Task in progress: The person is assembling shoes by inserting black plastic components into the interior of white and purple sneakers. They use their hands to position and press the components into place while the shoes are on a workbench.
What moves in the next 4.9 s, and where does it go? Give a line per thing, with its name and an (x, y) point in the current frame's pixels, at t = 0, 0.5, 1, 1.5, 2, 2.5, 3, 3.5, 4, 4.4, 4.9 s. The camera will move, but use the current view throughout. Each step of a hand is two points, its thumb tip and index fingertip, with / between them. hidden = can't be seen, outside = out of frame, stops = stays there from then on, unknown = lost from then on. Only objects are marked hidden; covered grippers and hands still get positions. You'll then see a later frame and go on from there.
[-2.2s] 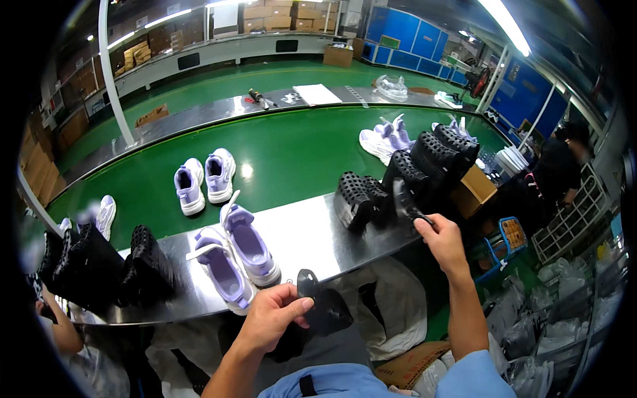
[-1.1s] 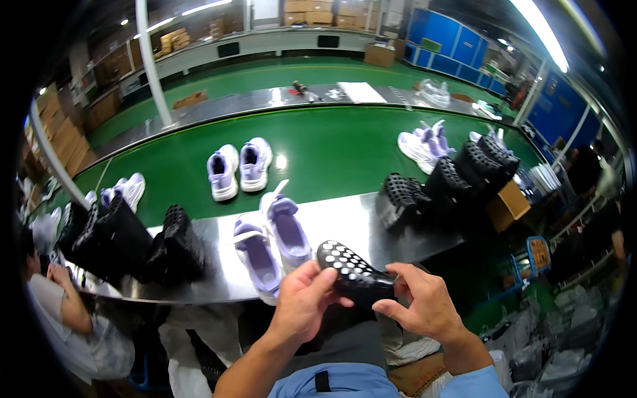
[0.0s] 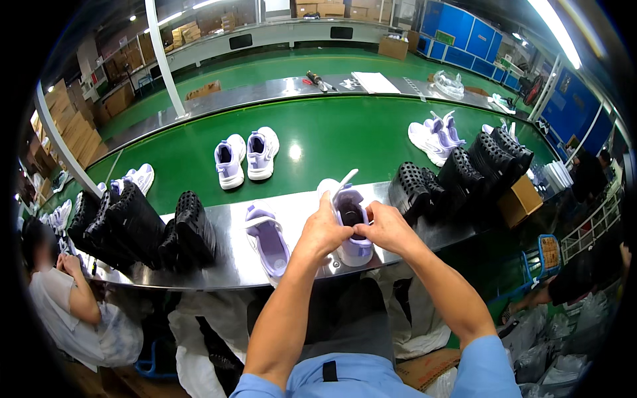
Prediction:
white and purple sneaker: (348, 221) (343, 221) (327, 223) stops
white and purple sneaker: (269, 244) (269, 244) (269, 244) (269, 244) (269, 244) (269, 244) (290, 238) (288, 245) (289, 246) (280, 236) (279, 237)
black perforated plastic insert: hidden hidden (168, 238) (143, 245) (272, 336) (287, 298) (319, 240) (312, 237) (293, 243) (282, 230) hidden
left hand: (351, 231)/(326, 201) (304, 286)/(274, 260) (192, 256)/(176, 251) (164, 280)/(140, 280) (256, 317)/(261, 278) (260, 260)/(261, 254) (287, 207)/(273, 192) (276, 217)/(275, 218) (281, 240)/(272, 217) (278, 239)/(264, 216) (277, 234)/(268, 215)
right hand: (356, 227)/(370, 216) (355, 217)/(364, 208) (361, 229)/(372, 228) (341, 274)/(344, 262) (290, 353)/(267, 329) (303, 319)/(321, 291) (331, 244)/(353, 242) (330, 238)/(349, 231) (303, 247)/(316, 218) (288, 232)/(303, 221) (278, 214)/(279, 191)

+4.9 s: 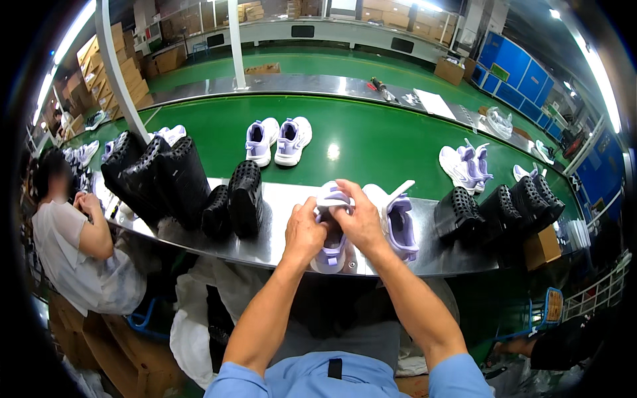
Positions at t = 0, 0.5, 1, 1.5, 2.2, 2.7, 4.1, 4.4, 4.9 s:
white and purple sneaker: (396, 222) (396, 222) (396, 222) (396, 222) (396, 222) (396, 222) (396, 222) (383, 234) (390, 230)
white and purple sneaker: (331, 227) (325, 240) (329, 222) (294, 275) (306, 296) (297, 308) (313, 223) stops
left hand: (324, 224)/(320, 204) (321, 232)/(317, 212) (325, 227)/(327, 223) (281, 288)/(273, 263) (268, 304)/(288, 273) (274, 312)/(296, 281) (341, 236)/(337, 218) (369, 227)/(363, 215) (372, 219)/(368, 215)
right hand: (335, 206)/(340, 184) (326, 212)/(321, 196) (364, 187)/(352, 195) (315, 275)/(321, 273) (322, 318)/(321, 309) (311, 318)/(316, 314) (425, 225)/(438, 213) (388, 229)/(403, 205) (388, 227)/(403, 210)

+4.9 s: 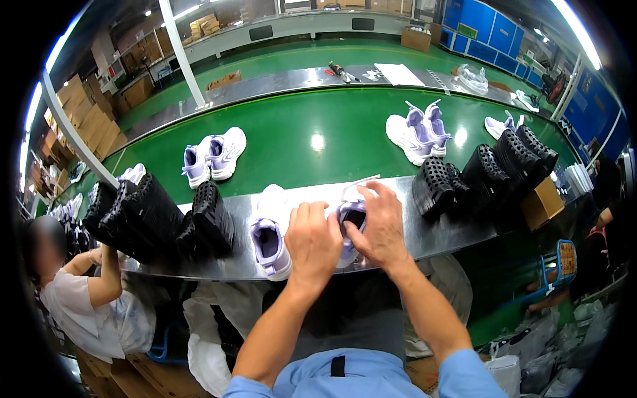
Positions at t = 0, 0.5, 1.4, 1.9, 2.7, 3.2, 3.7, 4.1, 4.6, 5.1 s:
white and purple sneaker: (351, 221) (346, 212) (352, 240) (342, 242) (349, 231) (321, 227) (320, 217) (320, 219) (319, 209) (312, 177)
white and purple sneaker: (271, 232) (271, 232) (271, 232) (271, 232) (271, 232) (282, 224) (276, 219) (275, 219) (284, 212) (279, 183)
left hand: (331, 212)/(326, 209) (337, 220)/(327, 227) (340, 228)/(329, 236) (331, 226)/(324, 232) (330, 223)/(326, 212) (293, 261)/(294, 252) (312, 209)/(303, 206) (311, 218)/(305, 214) (287, 251)/(276, 225) (267, 259)/(267, 254)
right hand: (352, 216)/(365, 195) (345, 229)/(355, 240) (350, 193)/(356, 199) (348, 226)/(349, 235) (348, 238)/(358, 232) (334, 225)/(339, 224) (335, 217)/(345, 219) (333, 215)/(342, 219) (325, 221)/(337, 202) (291, 201)/(303, 188)

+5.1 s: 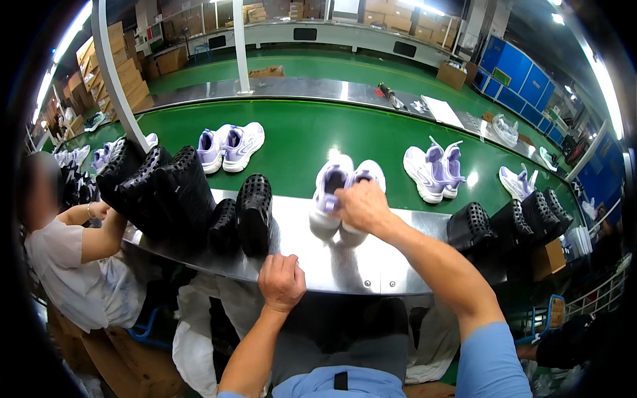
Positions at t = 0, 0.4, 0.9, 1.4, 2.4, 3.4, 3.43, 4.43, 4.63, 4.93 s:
white and purple sneaker: (364, 197) (355, 162) stops
white and purple sneaker: (330, 195) (326, 158) stops
white and purple sneaker: (449, 169) (449, 169) (450, 177) (424, 223) (417, 243) (397, 253) (399, 253) (422, 244) stops
white and purple sneaker: (424, 174) (424, 174) (427, 178) (387, 229) (410, 270) stops
black perforated plastic insert: hidden hidden hidden hidden (495, 234) (419, 252) (418, 250) (408, 232) hidden hidden
left hand: (293, 265)/(295, 260) (297, 269)/(300, 266) (301, 273)/(304, 268) (328, 259)/(317, 242) (415, 263)/(422, 256) (391, 213)/(387, 208) (394, 214)/(391, 210) (395, 238)/(382, 213) (396, 243)/(386, 214) (403, 279)/(399, 252)
right hand: (330, 214)/(343, 203) (340, 169)/(342, 155) (439, 179)/(445, 176) (406, 231)/(417, 225) (495, 248)/(504, 250) (428, 253)/(440, 258) (428, 251)/(440, 256) (420, 239)/(423, 236) stops

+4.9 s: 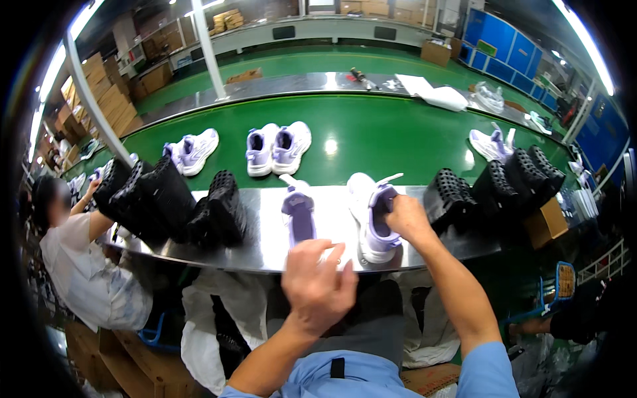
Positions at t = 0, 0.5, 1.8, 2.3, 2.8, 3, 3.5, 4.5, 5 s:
white and purple sneaker: (300, 219) (300, 219) (300, 219) (321, 232) (324, 233) (320, 225) (320, 217) (308, 225) (308, 227)
black perforated plastic insert: hidden (199, 217) (316, 282) (337, 221) (328, 231) (324, 220) (322, 209) hidden hidden
left hand: (351, 256)/(337, 227) (240, 235)/(230, 226) (297, 237)/(299, 231) (318, 202)/(316, 199) (315, 208)/(316, 205) (321, 223)/(307, 200) (313, 221)/(301, 206) (296, 219)/(294, 206) (299, 226)/(298, 205)
right hand: (387, 216)/(392, 212) (385, 208)/(397, 201) (325, 309)/(347, 274) (347, 225)/(367, 224) (337, 224)/(339, 219) (333, 223)/(340, 208) (330, 215)/(345, 205) (311, 218)/(307, 209) (323, 185)/(315, 192)

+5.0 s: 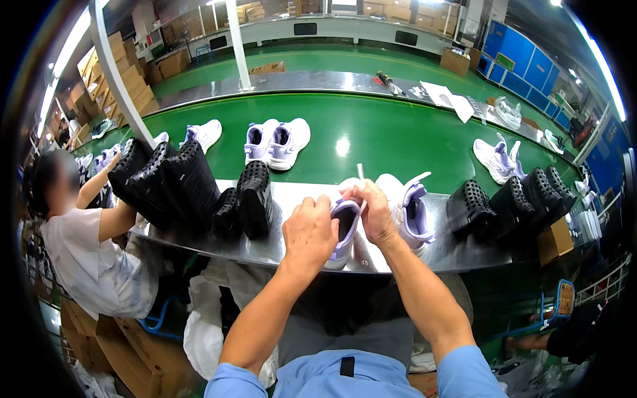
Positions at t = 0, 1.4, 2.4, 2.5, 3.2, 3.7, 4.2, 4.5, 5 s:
white and purple sneaker: (408, 212) (408, 212) (408, 212) (408, 212) (408, 212) (405, 215) (380, 233) (399, 214) (386, 213)
white and purple sneaker: (343, 224) (324, 274) (303, 296) (303, 295) (321, 234) (333, 212) stops
left hand: (333, 222)/(334, 202) (287, 296)/(291, 255) (295, 296)/(307, 244) (295, 293)/(300, 242) (309, 234)/(302, 238) (351, 214)/(341, 197) (373, 212)/(363, 215) (398, 225)/(381, 230) (386, 226)/(372, 231)
right hand: (361, 184)/(351, 190) (350, 298)/(352, 291) (325, 298)/(321, 291) (326, 297)/(318, 290) (329, 231)/(332, 223) (426, 217)/(434, 213) (393, 222)/(393, 210) (388, 229)/(400, 233) (384, 233)/(388, 240)

